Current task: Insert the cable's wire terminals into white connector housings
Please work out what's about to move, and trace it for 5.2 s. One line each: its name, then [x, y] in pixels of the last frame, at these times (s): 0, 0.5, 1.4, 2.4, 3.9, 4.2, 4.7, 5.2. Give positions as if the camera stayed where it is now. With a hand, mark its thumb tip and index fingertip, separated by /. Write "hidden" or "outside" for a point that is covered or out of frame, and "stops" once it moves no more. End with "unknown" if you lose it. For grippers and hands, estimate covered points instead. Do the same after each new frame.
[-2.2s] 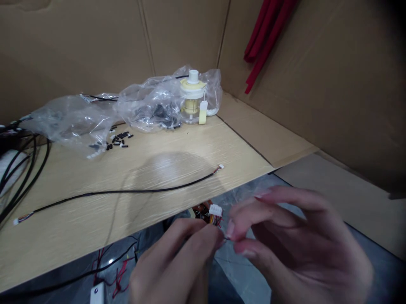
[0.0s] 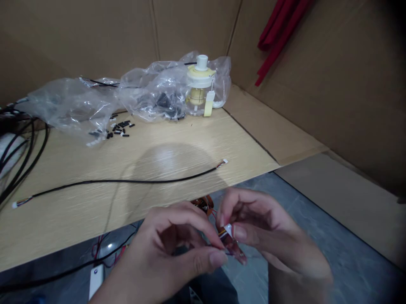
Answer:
black cable with colored wires and white connector: [225, 233] [227, 227] [223, 257] [222, 247] [219, 245] [219, 246] [222, 257] [223, 248]
left hand: [231, 254]/[227, 253] [210, 245]/[218, 242] [216, 268]/[210, 271] [216, 256]/[217, 271] [208, 253]/[215, 267] [218, 250]/[221, 269] [217, 249]/[213, 266] [216, 249]/[221, 263]
right hand: [231, 232]/[225, 227] [238, 218]/[242, 221] [235, 251]/[225, 244] [234, 238]/[227, 234] [230, 240]/[225, 236] [229, 239]/[223, 235] [233, 260]/[232, 244] [234, 247]/[237, 236]

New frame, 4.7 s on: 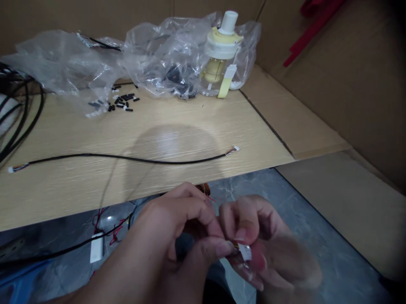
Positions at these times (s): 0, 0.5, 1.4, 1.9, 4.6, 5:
black cable with colored wires and white connector: [239, 249] [240, 239] [238, 234] [241, 234] [237, 178] [252, 196]
left hand: [231, 239]/[227, 258] [229, 239]/[236, 255] [217, 226]/[233, 246] [226, 222]/[233, 235] unknown
right hand: [253, 254]/[254, 237] [256, 241]/[263, 229] [252, 239]/[261, 230] [253, 235]/[259, 230] [252, 191]/[274, 172] [270, 215]/[321, 200]

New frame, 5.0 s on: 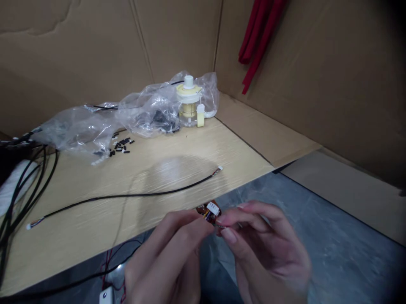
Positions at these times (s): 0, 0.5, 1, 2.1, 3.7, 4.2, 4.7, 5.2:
black cable with colored wires and white connector: [211, 214] [215, 227] [210, 230] [205, 226] [210, 232] [216, 246] [211, 233] [215, 253]
left hand: [192, 235]/[218, 230] [199, 244]/[221, 252] [204, 252]/[224, 251] [211, 255]/[218, 240] unknown
right hand: [225, 226]/[245, 209] [231, 236]/[244, 227] [231, 248]/[251, 256] [231, 250]/[267, 262] [227, 250]/[242, 213] [221, 254]/[219, 264] [222, 236]/[224, 243] [217, 240]/[216, 241]

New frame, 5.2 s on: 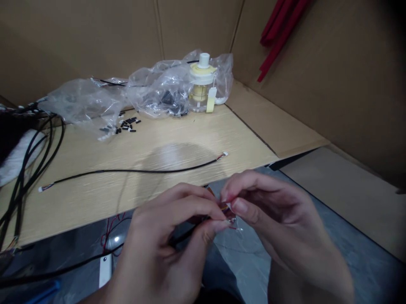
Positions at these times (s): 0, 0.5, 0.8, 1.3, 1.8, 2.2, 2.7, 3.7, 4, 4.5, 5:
black cable with colored wires and white connector: [226, 211] [226, 223] [227, 217] [227, 211] [229, 209] [232, 209] [233, 212] [231, 215] [230, 223] [231, 226] [229, 229]
left hand: [220, 221]/[235, 226] [223, 235]/[220, 228] [226, 241]/[225, 232] [246, 219]/[234, 227] [252, 216]/[242, 223] [240, 222]/[235, 223] [229, 211]/[221, 207] [222, 208]/[215, 199] [219, 217]/[216, 203] [213, 223]/[219, 206] [223, 239]/[225, 211]
right hand: [229, 201]/[230, 200] [229, 213]/[227, 213] [230, 206]/[230, 211] [240, 198]/[231, 206] [239, 199]/[234, 201] [242, 200]/[238, 202] [245, 203]/[242, 208] [237, 211]/[250, 211] [239, 224]/[251, 215] [238, 226]/[239, 213] [245, 239]/[255, 222]

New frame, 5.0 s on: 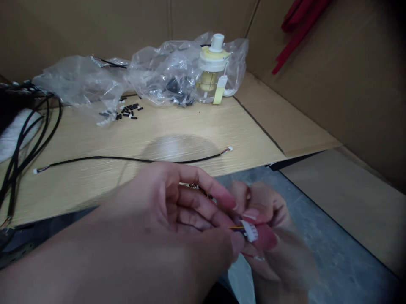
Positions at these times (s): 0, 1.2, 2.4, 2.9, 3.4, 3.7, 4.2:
black cable with colored wires and white connector: [242, 229] [239, 239] [244, 231] [240, 231] [234, 231] [234, 232] [238, 230]
left hand: [233, 239]/[237, 208] [240, 267]/[242, 230] [230, 232]/[243, 235] [228, 242]/[252, 240] [222, 234]/[243, 238] [215, 239]/[242, 239] [222, 229]/[230, 229]
right hand: [263, 242]/[276, 224] [258, 258]/[267, 233] [249, 230]/[250, 217] [244, 243]/[254, 229] [234, 241]/[251, 234] [241, 239]/[251, 231] [254, 231]/[256, 225]

